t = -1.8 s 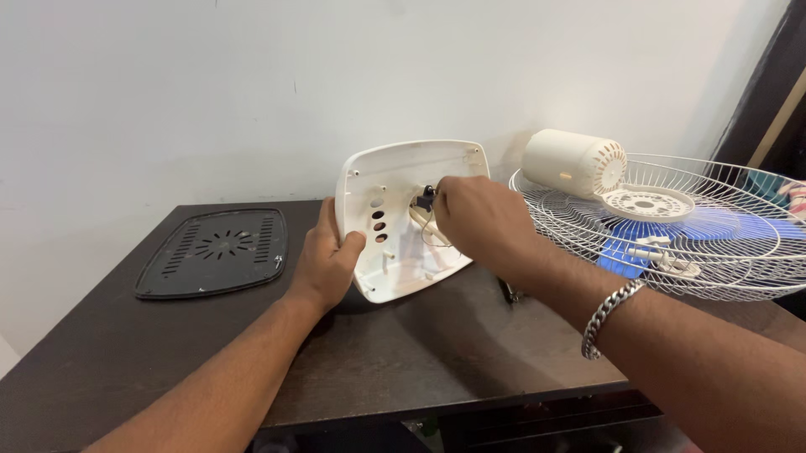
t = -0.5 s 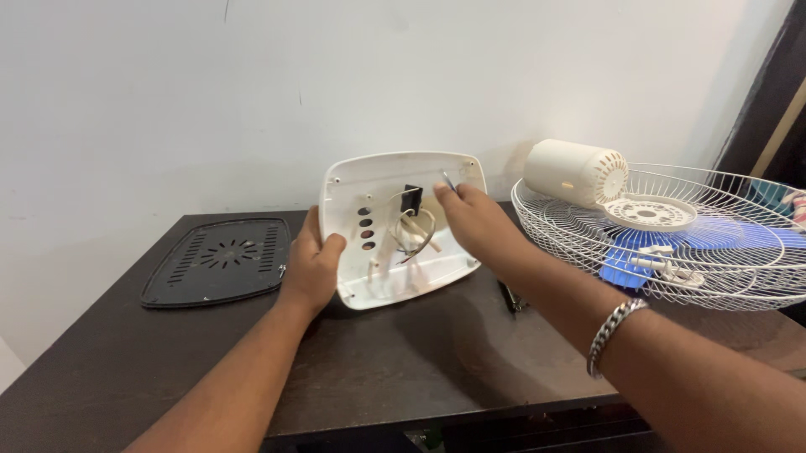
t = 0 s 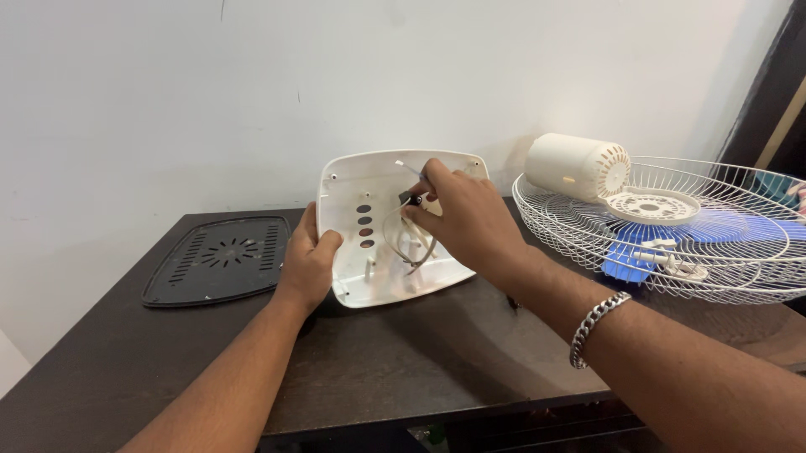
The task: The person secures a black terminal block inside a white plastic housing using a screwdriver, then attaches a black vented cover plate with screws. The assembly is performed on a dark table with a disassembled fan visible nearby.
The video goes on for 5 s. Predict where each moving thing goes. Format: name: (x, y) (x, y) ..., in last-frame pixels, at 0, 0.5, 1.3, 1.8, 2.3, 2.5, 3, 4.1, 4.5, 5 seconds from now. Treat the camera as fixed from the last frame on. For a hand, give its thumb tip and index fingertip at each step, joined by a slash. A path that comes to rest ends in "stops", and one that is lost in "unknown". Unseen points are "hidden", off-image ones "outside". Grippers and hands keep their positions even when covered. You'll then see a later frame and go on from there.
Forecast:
black terminal switch block: (511, 301) (511, 301) (513, 274) (467, 216) (408, 225) (409, 227) (387, 217) (369, 225) stops
small blue screwdriver: (421, 177) (465, 213) (520, 258) (489, 239) (452, 216) (459, 218) (436, 201) (436, 195) (437, 193) (375, 261)
left hand: (335, 236)/(340, 207) (338, 234)/(343, 203) (330, 202)/(325, 204) (389, 242)/(373, 216) (406, 255)/(399, 213) (406, 255)/(402, 215) (326, 205)/(300, 194) (370, 235)/(349, 213) (363, 233)/(347, 206) (361, 229)/(340, 209)
right hand: (405, 212)/(429, 194) (422, 209)/(443, 195) (506, 274)/(529, 255) (476, 219)/(485, 223) (416, 231)/(427, 229) (413, 233)/(423, 227) (396, 219)/(426, 227) (383, 219)/(396, 211) (412, 213)/(439, 208) (384, 286)/(382, 238)

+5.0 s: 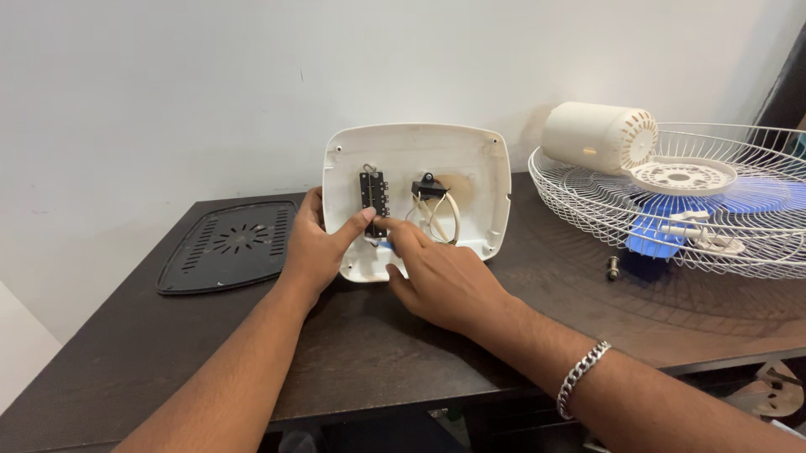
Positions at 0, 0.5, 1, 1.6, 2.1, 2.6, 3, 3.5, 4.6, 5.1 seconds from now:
small blue screwdriver: (385, 245) (410, 233) (410, 216) (416, 213) (423, 212) (423, 210) (424, 209) (421, 208) hidden (411, 219)
left hand: (370, 213)/(347, 192) (371, 212)/(343, 194) (372, 214)/(351, 195) (377, 214)/(345, 195) (373, 213)/(347, 193) (375, 216)/(350, 198) (274, 185)/(264, 197) (231, 284)/(227, 261) (271, 255)/(257, 220) (361, 238)/(339, 195)
right hand: (396, 271)/(391, 221) (401, 255)/(413, 245) (393, 239)/(405, 239) (395, 238)/(405, 243) (392, 238)/(402, 242) (392, 237)/(407, 244) (393, 238)/(406, 245) (395, 238)/(406, 244) (381, 246)/(406, 263) (370, 240)/(403, 248)

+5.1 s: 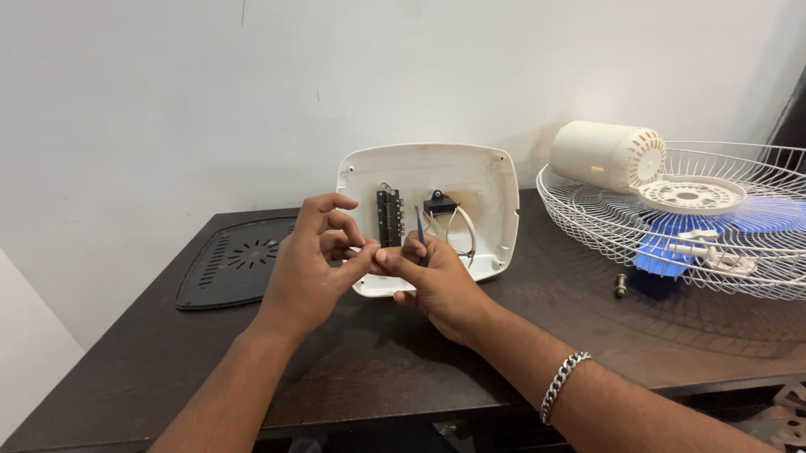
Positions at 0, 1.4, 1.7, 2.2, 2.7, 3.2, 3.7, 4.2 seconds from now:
small blue screwdriver: (421, 232) (436, 228) (444, 215) (415, 139) (417, 153) (404, 160) stops
left hand: (373, 249)/(353, 208) (397, 215)/(375, 178) (389, 215)/(372, 188) stops
right hand: (381, 251)/(413, 259) (397, 250)/(419, 249) (402, 234)/(406, 229) (402, 176)/(406, 171) (388, 185)/(399, 185) (384, 192)/(389, 184) (391, 190)/(402, 190) (388, 191)/(391, 189)

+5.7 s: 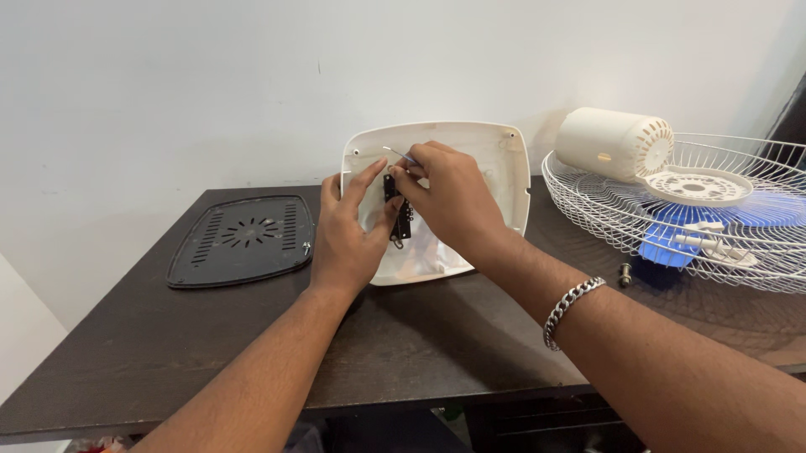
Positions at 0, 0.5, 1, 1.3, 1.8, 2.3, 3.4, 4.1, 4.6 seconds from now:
small blue screwdriver: (409, 160) (405, 162) (400, 162) (400, 162) (403, 155) (399, 164) (407, 150) (438, 174) (423, 168)
right hand: (396, 172)/(411, 173) (399, 175)/(400, 166) (391, 175)/(407, 170) (390, 184)/(413, 172) (386, 176)/(416, 168) (391, 172)/(412, 173) (388, 167)/(415, 171) (427, 172)/(433, 178) (417, 173)/(422, 171)

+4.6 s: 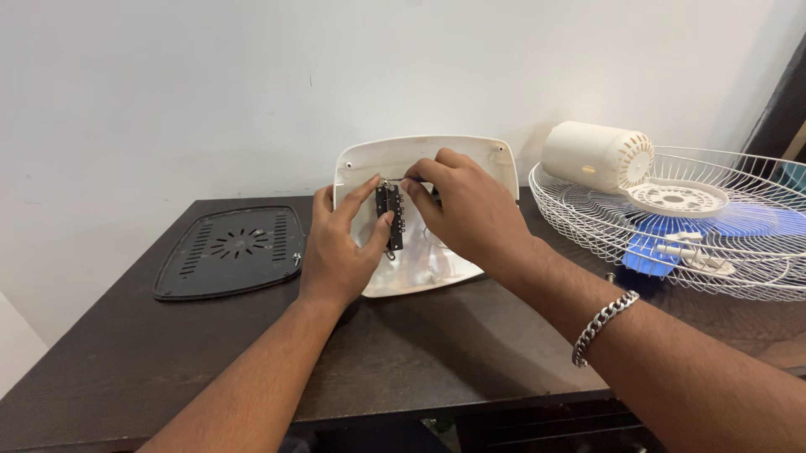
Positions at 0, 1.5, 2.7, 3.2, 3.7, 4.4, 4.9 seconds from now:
small blue screwdriver: (413, 180) (387, 189) (400, 187) stops
right hand: (406, 185)/(412, 183) (391, 196)/(371, 203) (401, 194)/(400, 196) (403, 195)/(412, 213) (404, 182)/(415, 177) (399, 206)/(411, 185) (397, 190)/(405, 203)

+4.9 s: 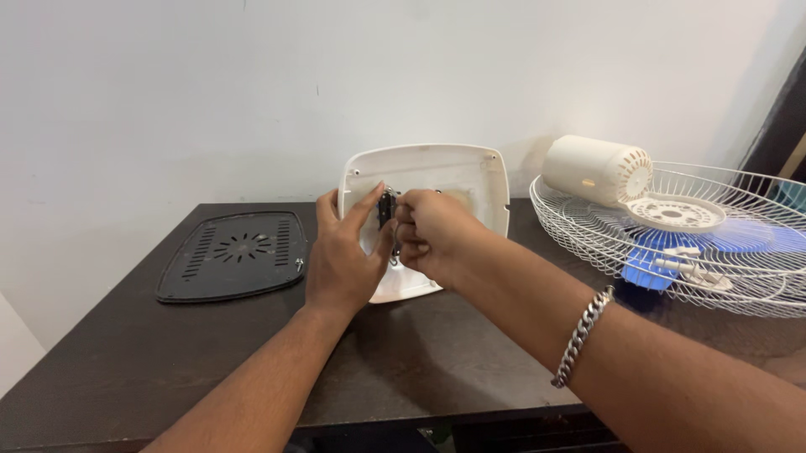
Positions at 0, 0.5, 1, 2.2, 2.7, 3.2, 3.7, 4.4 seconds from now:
small blue screwdriver: (399, 195) (418, 193) (406, 192) hidden hidden hidden (412, 187) (410, 188)
right hand: (402, 196)/(409, 209) (410, 196)/(421, 186) (403, 196)/(418, 189) (410, 207)/(424, 190) (394, 195)/(410, 201) (402, 195)/(389, 192) (412, 175)/(407, 189) (406, 185)/(413, 200)

